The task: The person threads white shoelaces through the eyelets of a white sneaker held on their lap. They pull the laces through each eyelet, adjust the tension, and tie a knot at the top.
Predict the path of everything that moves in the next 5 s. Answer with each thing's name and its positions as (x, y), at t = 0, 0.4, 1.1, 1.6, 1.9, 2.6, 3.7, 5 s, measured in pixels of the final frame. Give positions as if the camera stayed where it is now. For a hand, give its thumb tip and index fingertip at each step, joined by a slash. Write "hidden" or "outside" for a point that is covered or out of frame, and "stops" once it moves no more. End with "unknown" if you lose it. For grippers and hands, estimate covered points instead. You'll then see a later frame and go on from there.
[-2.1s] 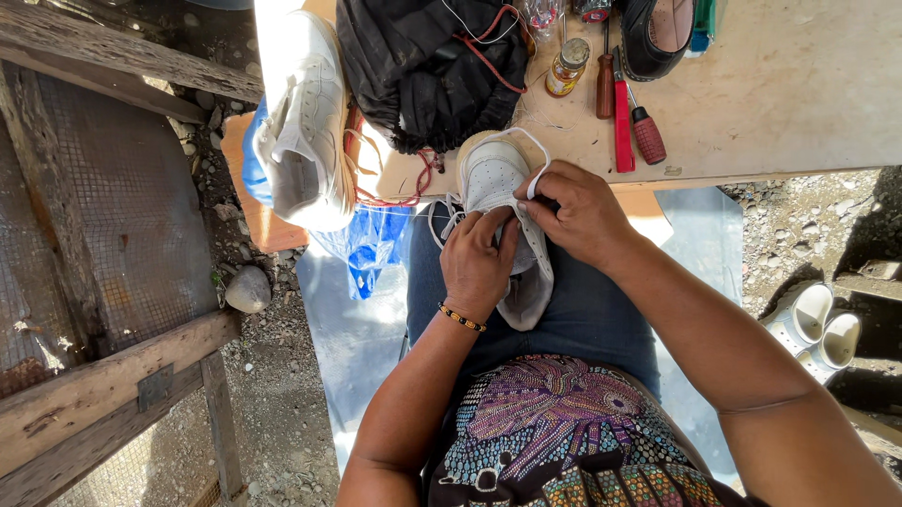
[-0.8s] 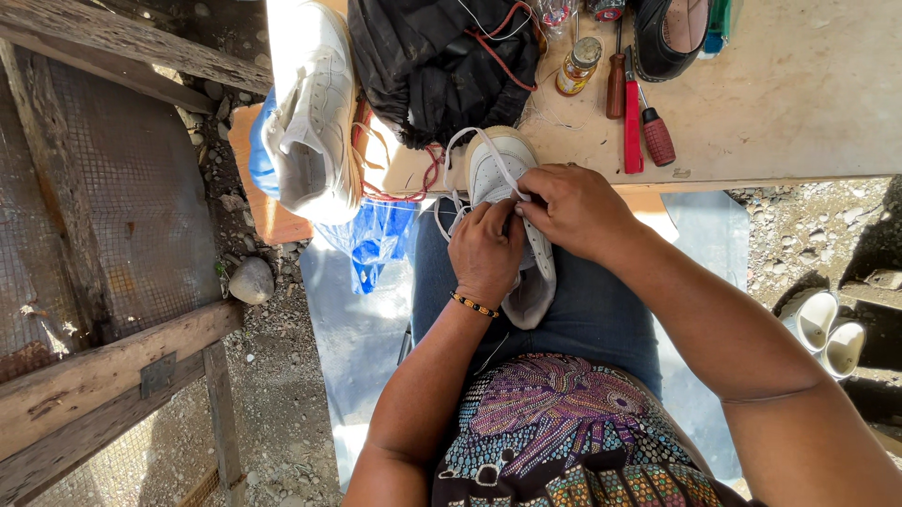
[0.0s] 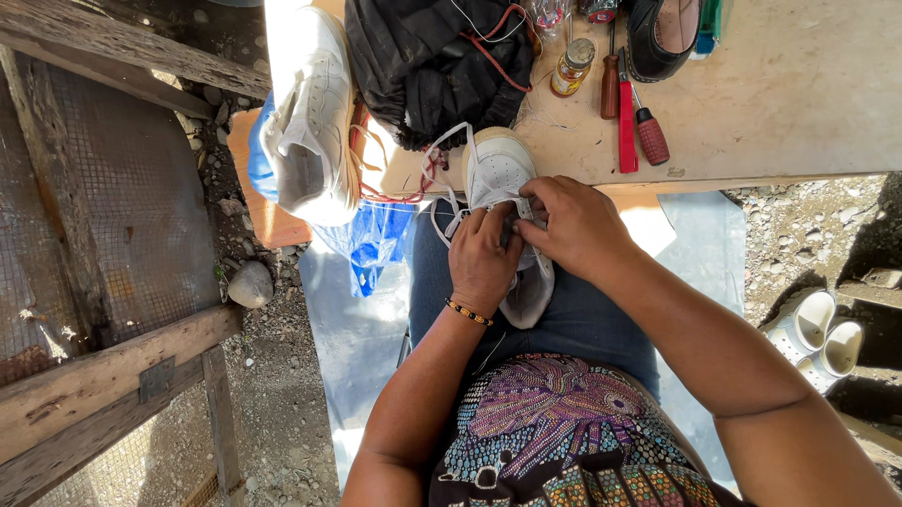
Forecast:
white shoelace: (476, 169) (471, 169) (474, 172) (498, 196) (500, 194) (521, 281) (498, 254) (443, 174)
left hand: (514, 227)/(510, 207) (518, 218)/(510, 213) (519, 214)/(509, 218) (523, 221)/(516, 211) (520, 207)/(514, 216) (462, 265)/(457, 267) (469, 267)/(489, 225) (433, 233)/(442, 220)
right hand: (519, 223)/(525, 194) (552, 214)/(541, 198) (519, 207)/(518, 192) (540, 215)/(537, 196) (531, 215)/(527, 195) (523, 384)/(539, 390) (519, 255)/(511, 242) (509, 239)/(533, 232)

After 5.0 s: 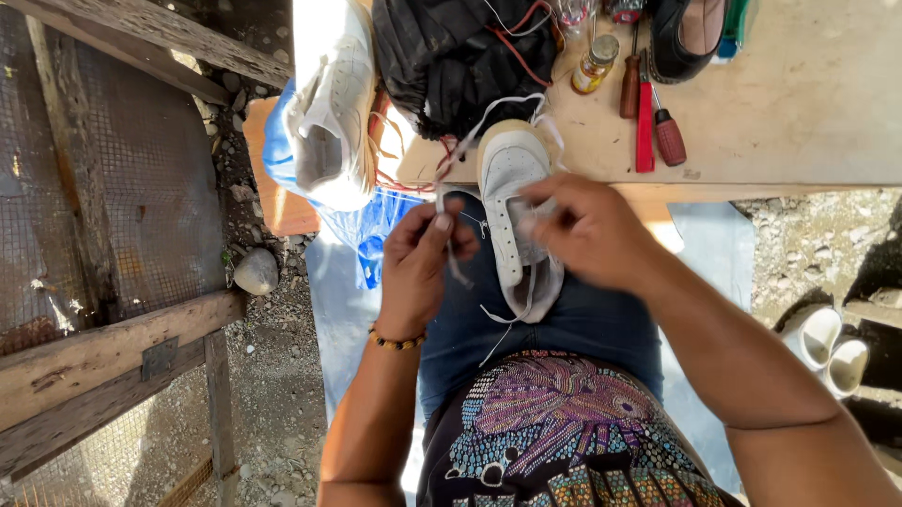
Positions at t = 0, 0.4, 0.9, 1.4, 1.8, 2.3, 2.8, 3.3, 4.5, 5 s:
white shoelace: (458, 162) (475, 208) (485, 204) (479, 201) (485, 187) (479, 174) (481, 174) (489, 181) (517, 229) (512, 225)
left hand: (446, 219)/(456, 208) (464, 179)/(474, 162) (471, 171)/(481, 152) (506, 226)/(474, 204) (497, 205)/(495, 208) (484, 202)/(483, 194) (492, 203)/(492, 197) (493, 220)/(490, 198) (541, 296)/(553, 292) (537, 303)/(547, 293)
right hand: (523, 226)/(547, 221) (503, 259)/(497, 240) (503, 239)/(502, 230) (505, 193)/(501, 187) (493, 197)/(493, 186) (498, 282)/(501, 268) (491, 289)/(495, 275) (510, 246)/(513, 238) (570, 245)/(567, 234) (542, 123)/(558, 119)

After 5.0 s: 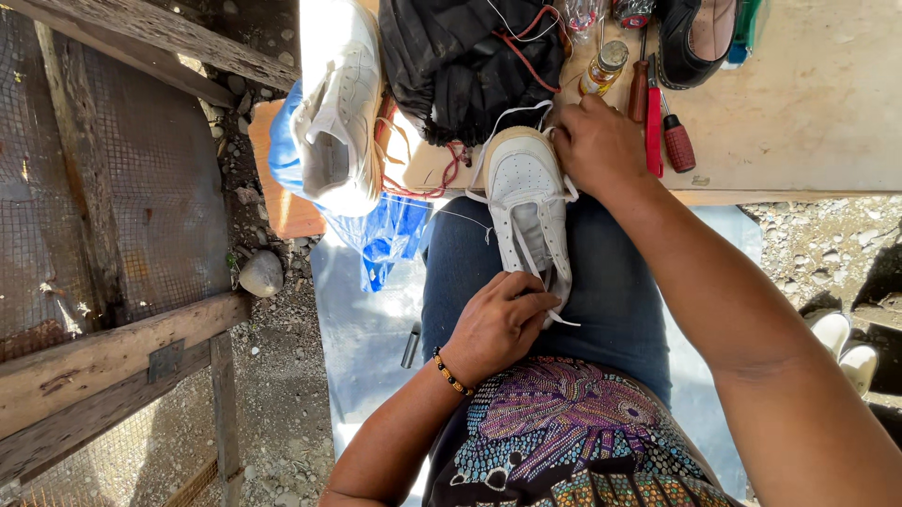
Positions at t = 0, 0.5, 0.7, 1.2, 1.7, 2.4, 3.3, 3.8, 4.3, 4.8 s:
white sneaker: (528, 221) (531, 230) (531, 230) (531, 230) (535, 240) (531, 235) (535, 242) (529, 231) (535, 241) (532, 239)
white shoelace: (521, 232) (543, 236) (539, 256) (538, 275) (547, 380) (562, 309) (572, 336) (571, 325) (573, 339) (571, 337)
left hand: (545, 311)/(556, 302) (564, 345)/(584, 343) (593, 382)/(610, 384) (629, 500)/(652, 505) (541, 271)/(535, 253) (566, 355)/(560, 359) (529, 219)/(538, 208) (514, 197)/(517, 191) (532, 254)/(500, 235) (527, 274)/(509, 258)
right hand: (552, 130)/(569, 127) (600, 206)/(585, 197) (552, 155)/(539, 147) (542, 292)/(551, 298) (520, 362)/(522, 358) (585, 300)/(570, 292) (582, 335)/(584, 339) (582, 341)/(585, 352) (582, 360)/(586, 372) (590, 340)/(596, 354)

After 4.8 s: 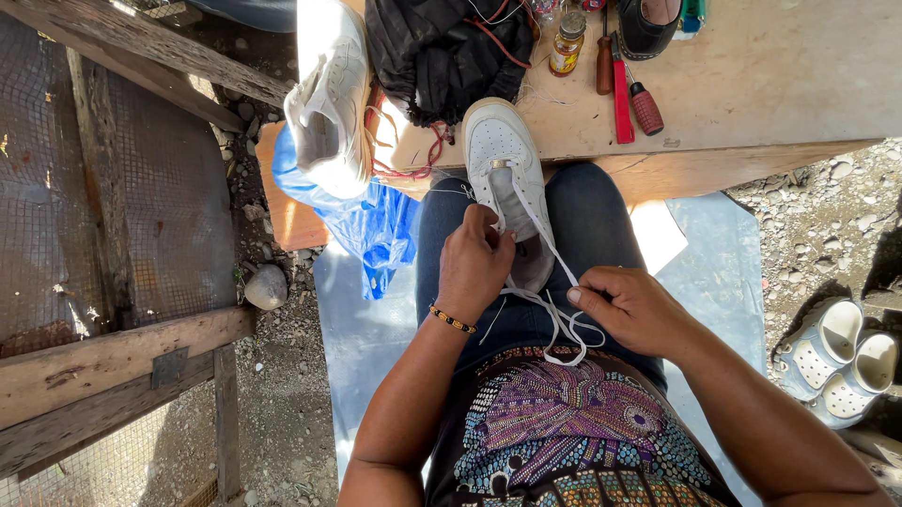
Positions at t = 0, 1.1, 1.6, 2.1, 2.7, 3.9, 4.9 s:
white sneaker: (509, 194) (514, 212) stops
white shoelace: (555, 293) (549, 286) (555, 276) (569, 248) (648, 243) (607, 116) (649, 4)
left hand: (509, 236)/(491, 222) (540, 273)/(534, 255) (494, 300)/(517, 283) (519, 348)/(545, 305) (608, 338)/(645, 250) (596, 112)/outside unknown
right hand: (572, 292)/(580, 307) (562, 314)/(570, 331) (598, 306)/(602, 332) (651, 241)/(635, 198) (691, 256)/(674, 208) (690, 85)/(618, 36) unknown

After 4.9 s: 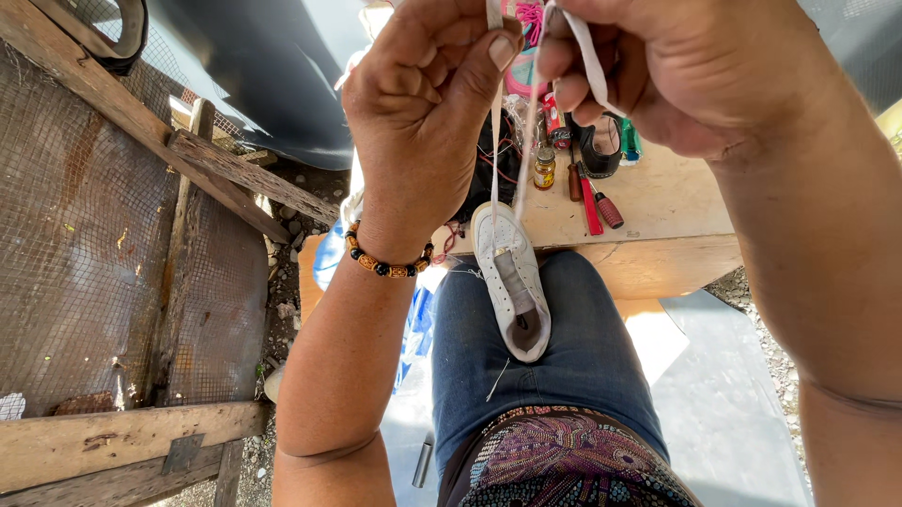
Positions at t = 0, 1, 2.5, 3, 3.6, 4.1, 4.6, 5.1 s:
white shoelace: (524, 120) (493, 131) (560, 346) (530, 298) (524, 288) (524, 286) (517, 300) (517, 310)
left hand: (510, 44)/(496, 14) (479, 58)/(481, 32) (500, 270)/(482, 272) (507, 282)/(500, 290) (508, 292)/(505, 297) (489, 295)/(486, 282) (520, 308)/(518, 288) (525, 320)/(525, 319)
right hand: outside/(557, 31) (564, 44)/(565, 80) (614, 329)/(600, 329) (533, 300)/(536, 277) (520, 300)/(519, 274) (549, 292)/(539, 284) (532, 295)/(527, 286) (533, 315)/(519, 299)

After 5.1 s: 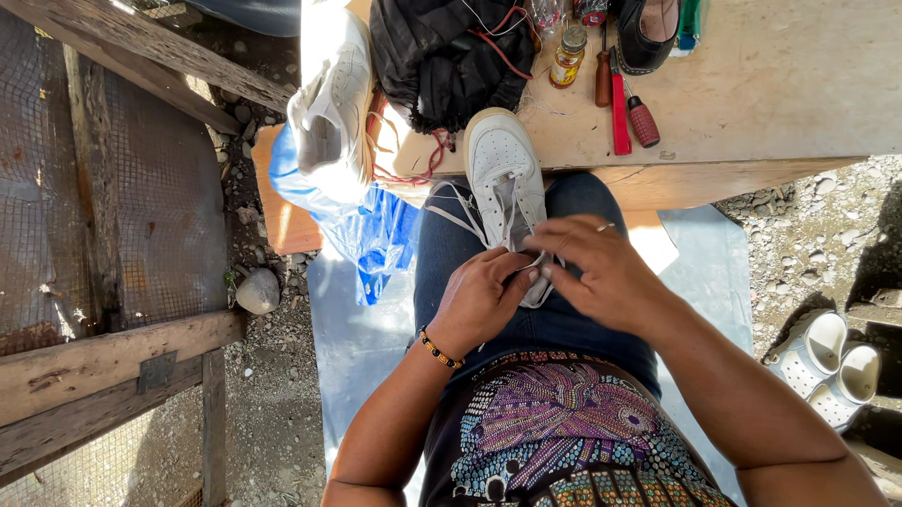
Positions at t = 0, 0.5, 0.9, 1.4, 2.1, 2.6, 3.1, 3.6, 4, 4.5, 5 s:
white shoelace: (527, 256) (525, 254) (543, 241) (562, 276) (488, 309) (579, 243) (583, 271) (527, 257) (521, 251) (521, 284) (520, 282)
left hand: (537, 270)/(536, 266) (525, 261)/(522, 251) (500, 250)/(490, 240) (482, 246)/(494, 240) (495, 420)/(502, 387) (608, 411)/(620, 404) (506, 298)/(524, 290) (547, 249)/(538, 248) (513, 224)/(512, 219) (509, 204)/(509, 182) (519, 189)/(516, 177)
right hand: (546, 264)/(530, 243) (540, 258)/(527, 249) (567, 220)/(562, 212) (635, 289)/(618, 281) (506, 425)/(493, 415) (616, 276)/(584, 283) (672, 193)/(650, 190) (561, 261)/(548, 214) (548, 216)/(544, 207) (537, 185)/(537, 177) (532, 183)/(532, 174)

